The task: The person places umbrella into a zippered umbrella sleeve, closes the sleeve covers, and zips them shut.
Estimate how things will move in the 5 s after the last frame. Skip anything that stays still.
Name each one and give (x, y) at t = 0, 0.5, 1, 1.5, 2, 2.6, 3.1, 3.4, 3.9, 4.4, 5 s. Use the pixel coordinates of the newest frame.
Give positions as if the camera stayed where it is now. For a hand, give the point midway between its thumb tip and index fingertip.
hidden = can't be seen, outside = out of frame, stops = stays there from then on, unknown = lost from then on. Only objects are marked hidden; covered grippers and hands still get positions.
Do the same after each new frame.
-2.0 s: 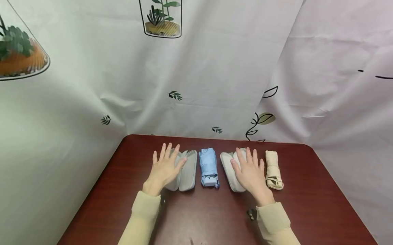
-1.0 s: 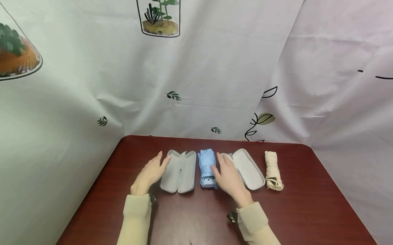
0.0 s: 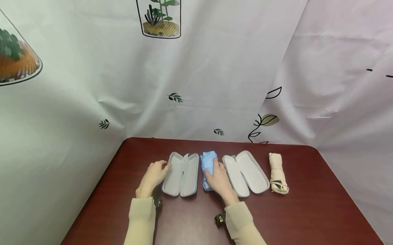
folded light blue umbrella: (209, 170) (209, 171) (208, 172) (208, 171) (210, 166) (204, 163) (189, 162) (186, 159) (188, 147) (188, 162) (189, 169)
right hand: (209, 165) (210, 165) (209, 166) (209, 164) (211, 160) (205, 155) (189, 154) (187, 151) (188, 142) (188, 155) (190, 163)

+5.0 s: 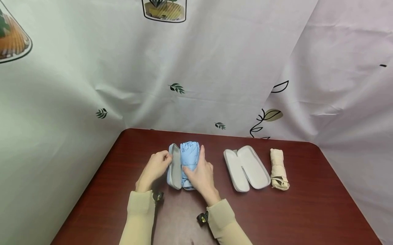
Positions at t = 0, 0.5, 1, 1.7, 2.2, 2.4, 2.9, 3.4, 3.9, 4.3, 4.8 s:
folded light blue umbrella: (190, 164) (191, 167) (193, 169) (196, 170) stops
right hand: (191, 157) (191, 163) (191, 160) (189, 159) (189, 161) (189, 160) (190, 158) (190, 161) (193, 161) (202, 169) (206, 188)

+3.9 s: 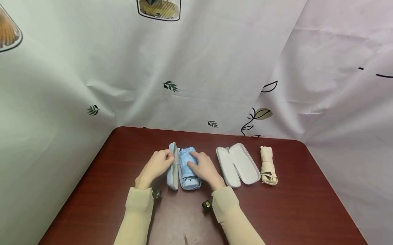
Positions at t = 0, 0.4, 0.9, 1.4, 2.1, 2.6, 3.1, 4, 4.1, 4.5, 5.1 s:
right hand: (186, 158) (194, 166) (199, 185) (195, 180) (196, 185) (193, 182) stops

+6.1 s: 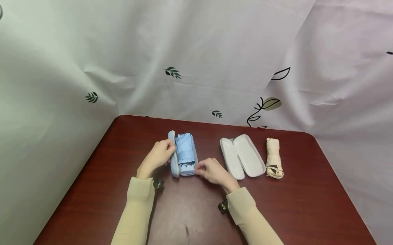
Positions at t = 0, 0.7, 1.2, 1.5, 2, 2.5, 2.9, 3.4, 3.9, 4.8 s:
right hand: (193, 174) (193, 169) (189, 165) (188, 169) (186, 167) (188, 171) (189, 172) (188, 169) (187, 168) (194, 155)

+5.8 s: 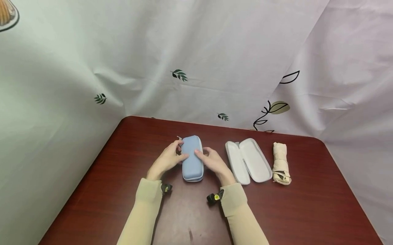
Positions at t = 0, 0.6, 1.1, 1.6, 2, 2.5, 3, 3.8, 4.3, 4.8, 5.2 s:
left hand: (182, 150) (183, 152) (182, 153) (185, 154) (185, 154) (183, 157) (181, 157) (181, 160) (181, 160) (181, 163) (179, 168)
right hand: (196, 151) (197, 154) (195, 158) (194, 158) (199, 155) (190, 156) (189, 163) (191, 165) stops

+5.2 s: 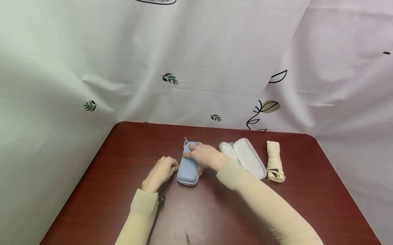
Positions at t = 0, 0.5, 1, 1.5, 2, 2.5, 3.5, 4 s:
left hand: (174, 171) (172, 177) (172, 188) (173, 191) (170, 188) (167, 172) stops
right hand: (187, 167) (187, 167) (186, 167) (184, 169) (186, 167) (185, 165) (179, 166) (178, 166)

